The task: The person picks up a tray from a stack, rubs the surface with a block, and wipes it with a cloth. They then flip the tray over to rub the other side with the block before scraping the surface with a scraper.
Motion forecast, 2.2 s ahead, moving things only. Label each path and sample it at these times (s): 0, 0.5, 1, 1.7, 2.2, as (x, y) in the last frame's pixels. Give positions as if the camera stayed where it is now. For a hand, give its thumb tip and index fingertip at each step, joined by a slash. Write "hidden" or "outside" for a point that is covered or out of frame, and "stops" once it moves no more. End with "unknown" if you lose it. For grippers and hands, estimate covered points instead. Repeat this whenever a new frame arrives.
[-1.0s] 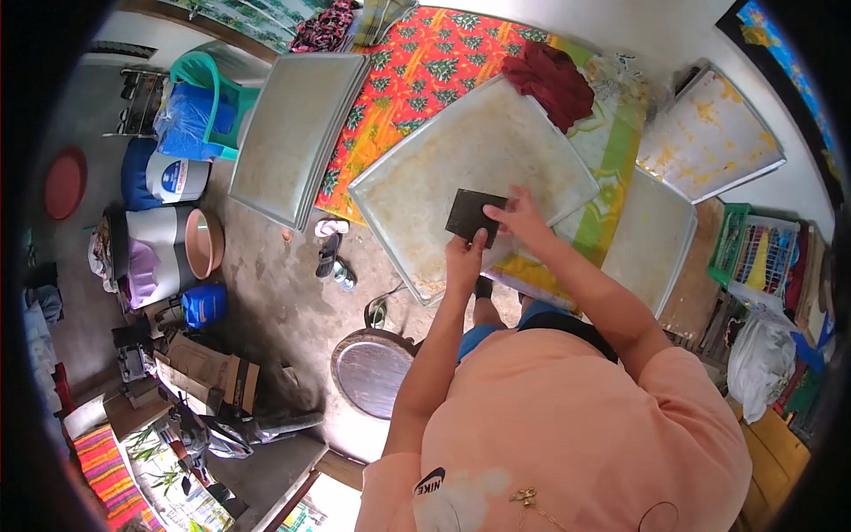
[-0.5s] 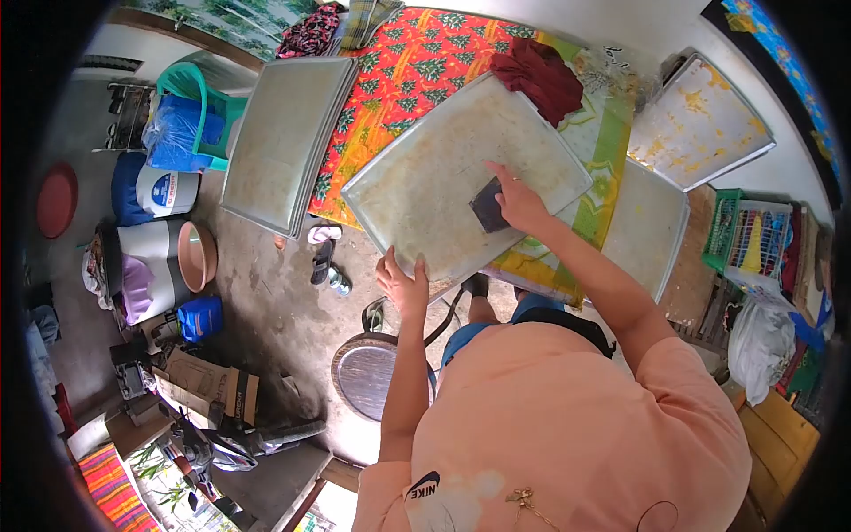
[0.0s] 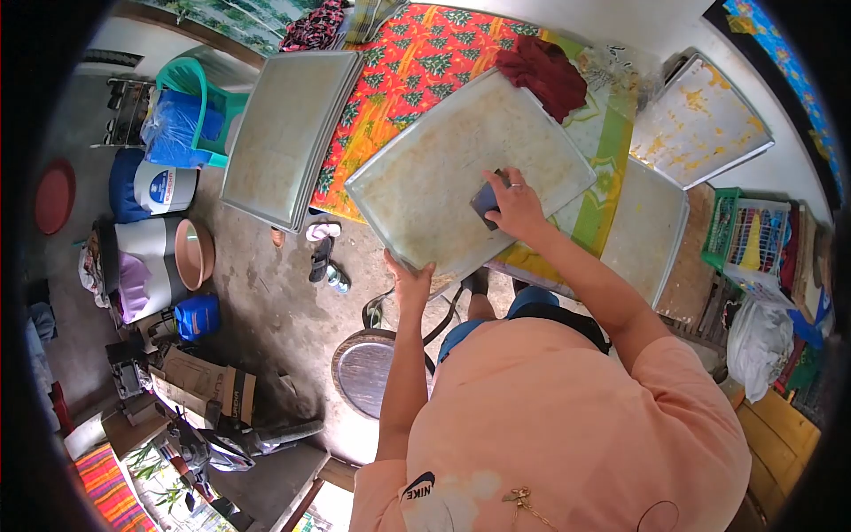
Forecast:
dark rectangular scraper: (489, 199) (502, 189) (492, 193) (488, 185) (473, 183)
right hand: (491, 215)/(488, 173) (492, 194)/(507, 163) (526, 186)/(494, 203) (509, 202)/(508, 160) (484, 192)/(501, 157)

